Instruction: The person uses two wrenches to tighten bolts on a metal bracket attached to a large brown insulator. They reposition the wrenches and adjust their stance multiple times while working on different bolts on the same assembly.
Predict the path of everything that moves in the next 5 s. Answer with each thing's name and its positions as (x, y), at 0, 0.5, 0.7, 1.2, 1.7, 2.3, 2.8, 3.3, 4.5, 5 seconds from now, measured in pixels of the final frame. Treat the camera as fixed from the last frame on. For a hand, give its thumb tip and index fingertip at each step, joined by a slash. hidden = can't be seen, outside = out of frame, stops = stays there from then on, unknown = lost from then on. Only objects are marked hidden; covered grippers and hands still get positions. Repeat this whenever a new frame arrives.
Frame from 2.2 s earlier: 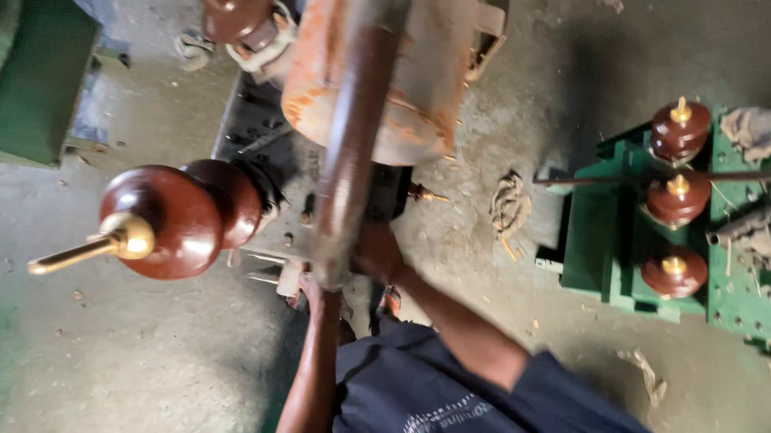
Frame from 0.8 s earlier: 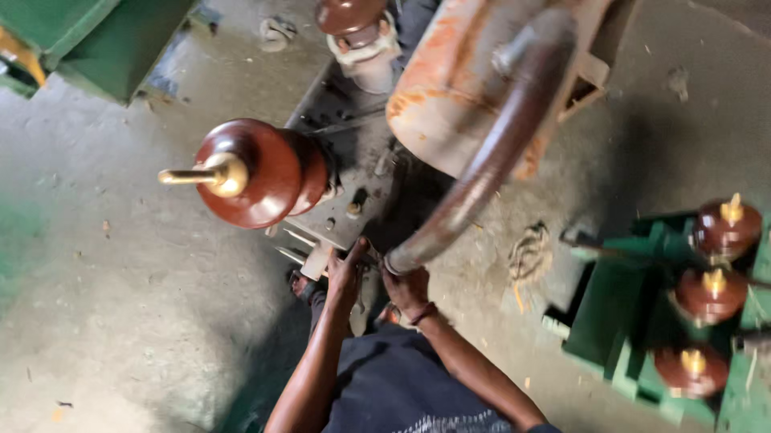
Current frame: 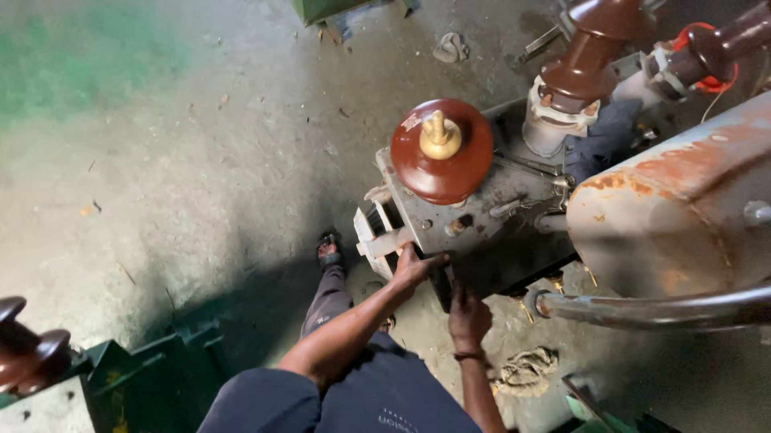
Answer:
long double-ended ring wrench: (459, 295) (474, 293) (469, 296) (479, 288) (488, 269) (480, 284) (459, 298) (447, 302) (504, 262) (471, 304)
right hand: (466, 275)/(472, 280) (458, 279)/(467, 283) (465, 280)/(471, 283) (468, 278)/(477, 284) (462, 266)/(470, 268) (467, 268)/(476, 266) (466, 273)/(474, 277) (456, 282)/(460, 289) (467, 264)/(498, 264) (457, 294)/(457, 311)

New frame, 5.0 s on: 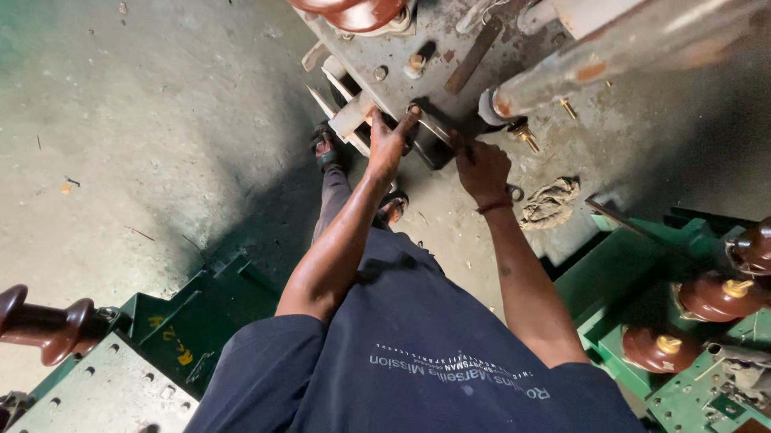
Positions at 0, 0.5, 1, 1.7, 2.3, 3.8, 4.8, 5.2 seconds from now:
long double-ended ring wrench: (464, 150) (487, 116) (445, 164) (455, 132) (444, 177) (433, 165) (453, 134) (456, 161)
left hand: (415, 109)/(398, 103) (421, 119)/(389, 104) (414, 121)/(394, 108) (409, 120)/(387, 105) (406, 116)/(389, 99) (415, 114)/(395, 106) (411, 114)/(392, 100) (398, 101)/(390, 94)
right hand: (445, 144)/(452, 163) (465, 115)/(487, 120) (438, 143)/(443, 146) (428, 121)/(440, 122) (411, 148)/(428, 144) (421, 142)/(440, 154) (433, 125)/(451, 121) (421, 141)/(445, 137)

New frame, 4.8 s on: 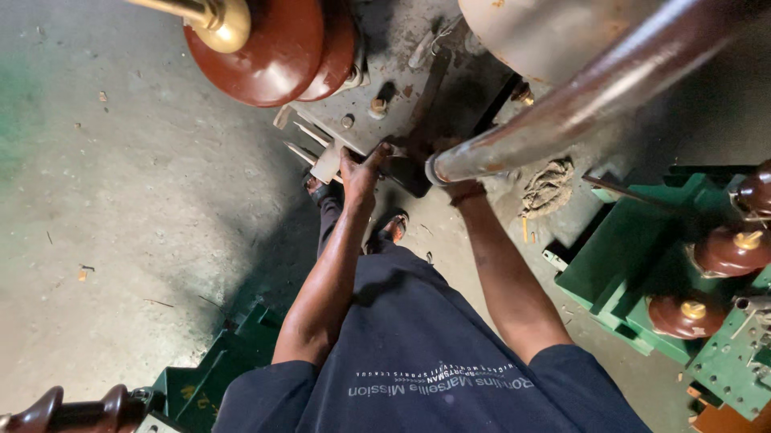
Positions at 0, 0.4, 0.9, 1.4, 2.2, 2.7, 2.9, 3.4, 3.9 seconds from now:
long double-ended ring wrench: (429, 156) (438, 181) (442, 117) (448, 101) (430, 153) (444, 108) (450, 117) (459, 109) (435, 82)
left hand: (385, 146)/(365, 136) (369, 138)/(362, 132) (361, 134)/(367, 138) (392, 145)/(365, 134) (382, 129)/(354, 114) (388, 146)/(357, 130) (388, 146)/(356, 130) (396, 144)/(363, 127) (379, 110)/(347, 102)
right hand: (408, 152)/(425, 145) (400, 170)/(422, 161) (409, 126)/(432, 119) (409, 131)/(436, 115) (403, 147)/(432, 149) (410, 134)/(446, 110) (409, 138)/(449, 119) (445, 117)/(469, 101) (408, 113)/(441, 89)

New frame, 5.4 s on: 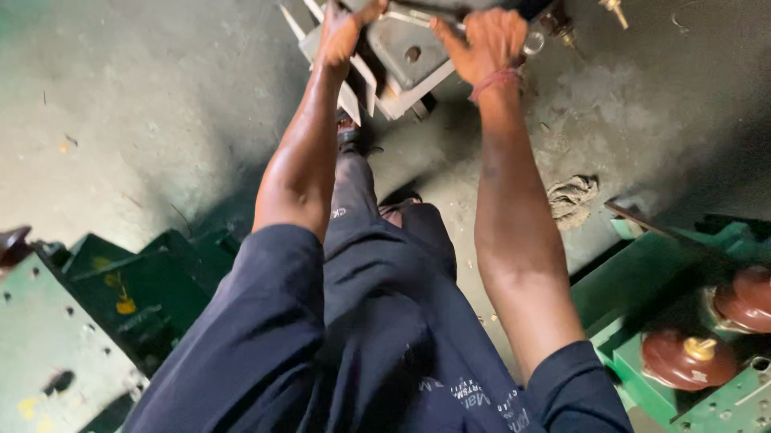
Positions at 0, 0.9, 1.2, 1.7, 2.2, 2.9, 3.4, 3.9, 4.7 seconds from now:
long double-ended ring wrench: hidden outside outside outside outside outside (459, 17) outside (469, 14)
small combination wrench: hidden (348, 83) (351, 83) (353, 80) (332, 49) (338, 57) (342, 58) (347, 76) (347, 79)
left hand: outside (397, 38)/(365, 25) (396, 42)/(362, 47) (398, 40)/(360, 42) outside (384, 3)/outside (387, 9)/(348, 6) (394, 37)/(351, 37) (393, 38)/(357, 45)

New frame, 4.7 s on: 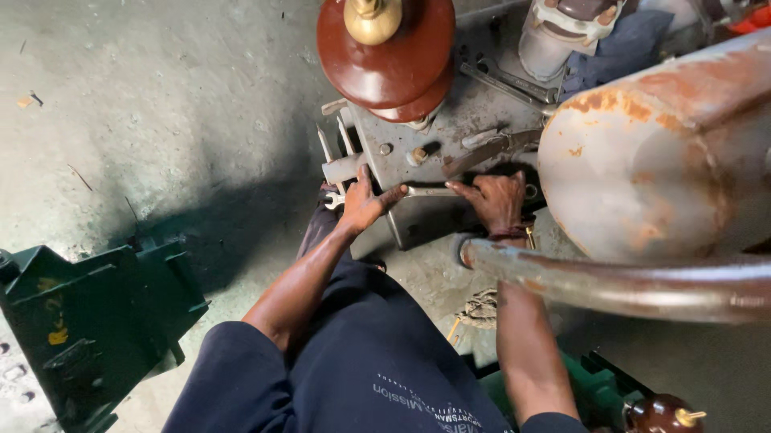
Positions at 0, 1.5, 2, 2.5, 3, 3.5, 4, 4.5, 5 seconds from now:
long double-ended ring wrench: (467, 192) (474, 202) (465, 189) (459, 211) (469, 234) (483, 193) (481, 212) (476, 214) (475, 214)
small combination wrench: (355, 198) (361, 201) (353, 185) (356, 202) (370, 242) (409, 235) (393, 256) (380, 235) (398, 250)
left hand: (404, 189)/(373, 170) (409, 192)/(376, 174) (411, 179)/(372, 149) (382, 208)/(388, 180) (383, 216)/(387, 221) (410, 211)/(413, 206) (398, 226)/(404, 222) (389, 219)/(397, 214) (399, 222)/(406, 214)
right hand: (454, 196)/(474, 196) (453, 192)/(483, 209) (444, 181)/(473, 193) (451, 213)/(462, 212) (462, 229)/(479, 242) (460, 209)/(487, 202) (457, 204)/(489, 212) (454, 207)/(486, 217) (450, 211)/(483, 219)

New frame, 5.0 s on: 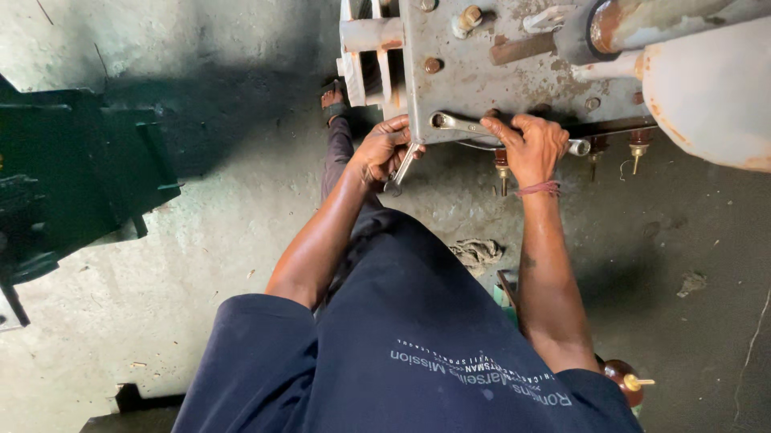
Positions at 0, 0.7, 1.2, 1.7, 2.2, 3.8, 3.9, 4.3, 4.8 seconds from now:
long double-ended ring wrench: (510, 132) (508, 121) (494, 102) (484, 67) (483, 110) hidden hidden (502, 87) (564, 112)
small combination wrench: (407, 161) (408, 165) hidden hidden hidden hidden hidden (396, 163) (469, 150)
left hand: (417, 128)/(427, 121) (412, 106)/(419, 115) (428, 114)/(415, 113) (403, 70)/(400, 88) (416, 59)/(405, 77) unknown
right hand: (482, 123)/(516, 142) (473, 120)/(513, 124) (470, 112)/(503, 72) (444, 72)/(487, 49) (450, 111)/(488, 107) unknown

